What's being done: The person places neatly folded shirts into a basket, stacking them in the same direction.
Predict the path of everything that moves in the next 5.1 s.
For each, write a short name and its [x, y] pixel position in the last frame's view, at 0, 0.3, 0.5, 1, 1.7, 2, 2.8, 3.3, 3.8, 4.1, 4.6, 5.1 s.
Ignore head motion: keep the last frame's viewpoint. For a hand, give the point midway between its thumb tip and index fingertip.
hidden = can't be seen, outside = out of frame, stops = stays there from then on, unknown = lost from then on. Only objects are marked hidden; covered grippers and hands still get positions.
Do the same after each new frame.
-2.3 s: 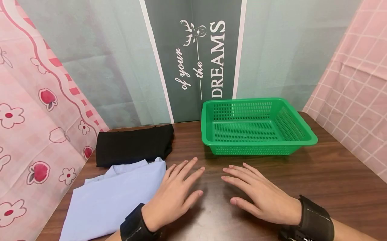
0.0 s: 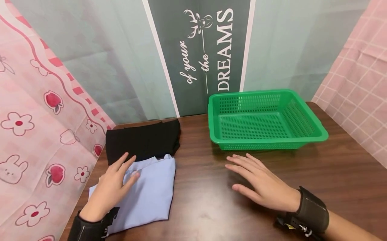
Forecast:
light blue folded shirt: [133, 191] [133, 191] [133, 191] [133, 191] [135, 190] [142, 191] [160, 195] [168, 194] [179, 192] [183, 192] [190, 191] [197, 190]
left hand: [139, 167] [136, 177] [137, 179] [141, 182] [144, 183] [151, 184] [168, 187] [176, 187] [188, 185] [193, 185] [201, 184] [208, 182]
right hand: [233, 178] [231, 178] [232, 176] [231, 178] [228, 181] [229, 182] [231, 183] [232, 185] [231, 185] [231, 186] [231, 188] [231, 191]

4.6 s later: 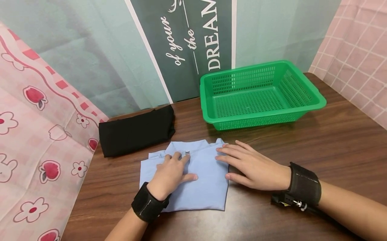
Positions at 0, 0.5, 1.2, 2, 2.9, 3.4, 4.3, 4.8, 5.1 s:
light blue folded shirt: [185, 176] [192, 174] [202, 172] [207, 170] [215, 170] [215, 170] [219, 172] [221, 173] [222, 174]
left hand: [196, 168] [203, 166] [213, 163] [200, 174] [205, 180] [205, 182] [209, 182] stops
right hand: [225, 169] [226, 172] [225, 176] [231, 171] [230, 174] [231, 176] [235, 178] stops

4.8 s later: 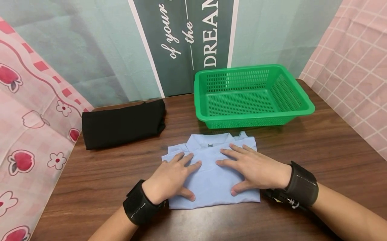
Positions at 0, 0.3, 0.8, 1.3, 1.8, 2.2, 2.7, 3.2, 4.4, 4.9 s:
light blue folded shirt: [212, 172] [213, 173] [219, 176] [225, 173] [224, 171] [225, 172] [225, 172] [224, 175] [224, 176] [224, 179]
left hand: [202, 182] [202, 182] [208, 187] [214, 183] [211, 179] [205, 168] [201, 160] [198, 159] [196, 156] [201, 165]
right hand: [228, 179] [229, 180] [235, 183] [240, 181] stops

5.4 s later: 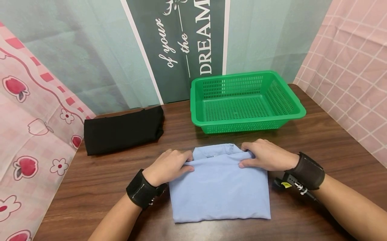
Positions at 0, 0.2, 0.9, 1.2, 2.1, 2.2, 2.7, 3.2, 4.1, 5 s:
right hand: [246, 163] [246, 164] [250, 177] [252, 183] [249, 169] [249, 169] [249, 168] stops

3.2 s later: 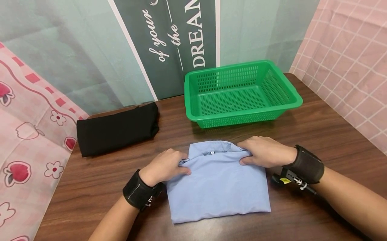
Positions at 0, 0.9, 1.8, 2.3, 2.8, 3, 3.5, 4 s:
light blue folded shirt: [216, 181] [217, 182] [216, 178] [217, 171] [218, 163] [217, 159] [216, 148] [216, 126]
left hand: [189, 172] [189, 172] [190, 169] [191, 162] [188, 157] [188, 152] [186, 144] [184, 123]
right hand: [245, 162] [245, 163] [247, 161] [248, 151] [250, 140] [252, 136] [255, 132] [260, 110]

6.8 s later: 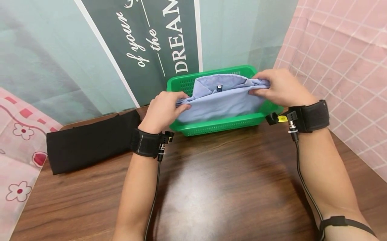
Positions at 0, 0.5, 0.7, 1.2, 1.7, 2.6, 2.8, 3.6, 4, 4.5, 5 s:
light blue folded shirt: [221, 102] [221, 104] [221, 104] [221, 105] [221, 105] [221, 104] [221, 105] [219, 107] [218, 109] stops
left hand: [194, 103] [194, 104] [192, 104] [189, 106] [190, 107] [188, 101] [188, 101] [183, 105] [176, 103] [167, 101] [169, 102]
right hand: [255, 88] [254, 90] [254, 89] [259, 87] [264, 89] [258, 83] [257, 84] [257, 84] [250, 82] [244, 86] [243, 88]

